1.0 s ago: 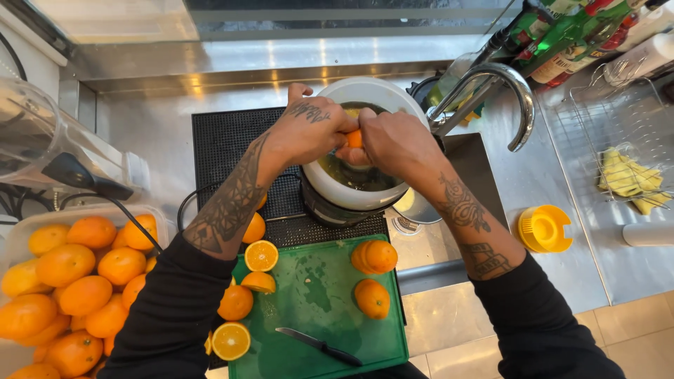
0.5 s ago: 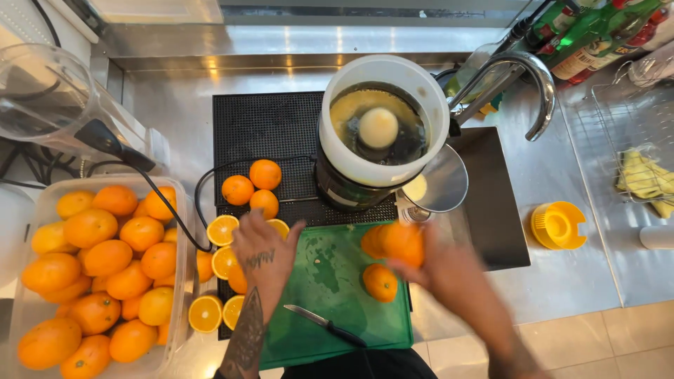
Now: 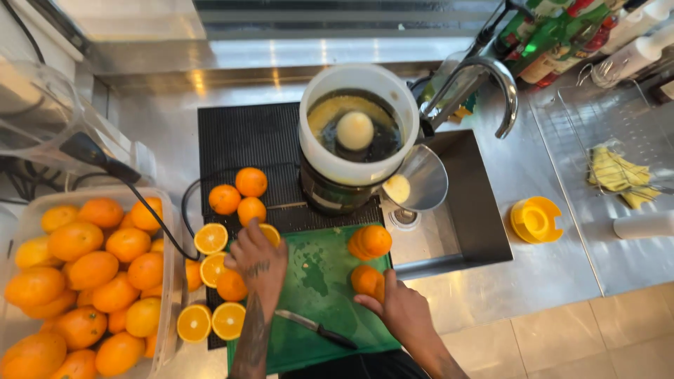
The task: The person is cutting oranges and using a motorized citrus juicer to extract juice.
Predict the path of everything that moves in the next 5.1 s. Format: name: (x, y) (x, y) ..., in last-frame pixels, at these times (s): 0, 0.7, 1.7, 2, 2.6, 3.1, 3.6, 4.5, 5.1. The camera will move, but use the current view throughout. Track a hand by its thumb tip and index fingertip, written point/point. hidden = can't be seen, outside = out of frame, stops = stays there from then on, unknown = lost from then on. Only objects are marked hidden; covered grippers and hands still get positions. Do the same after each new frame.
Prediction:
orange half: hidden (350, 106) (352, 118) (345, 109) (363, 274) (375, 287) (375, 287) (375, 287) hidden
orange half: (268, 236) (268, 236) (268, 236) (268, 236) (266, 232) (362, 221) (349, 116) (345, 109) (366, 282)
left hand: (282, 239)/(251, 219) (325, 120)/(345, 84) (344, 119)/(348, 117) (335, 122)/(336, 122) (294, 244)/(255, 224) (375, 255)/(346, 205) (342, 120)/(346, 94) (335, 121)/(338, 126) (253, 315)/(204, 300)
right hand: (359, 299)/(395, 274) (333, 132)/(366, 95) (337, 144)/(365, 108) (335, 124)/(363, 103) (356, 291)/(382, 277) (349, 244)/(356, 196) (331, 145)/(360, 98) (332, 132)/(361, 109) (355, 295)/(384, 281)

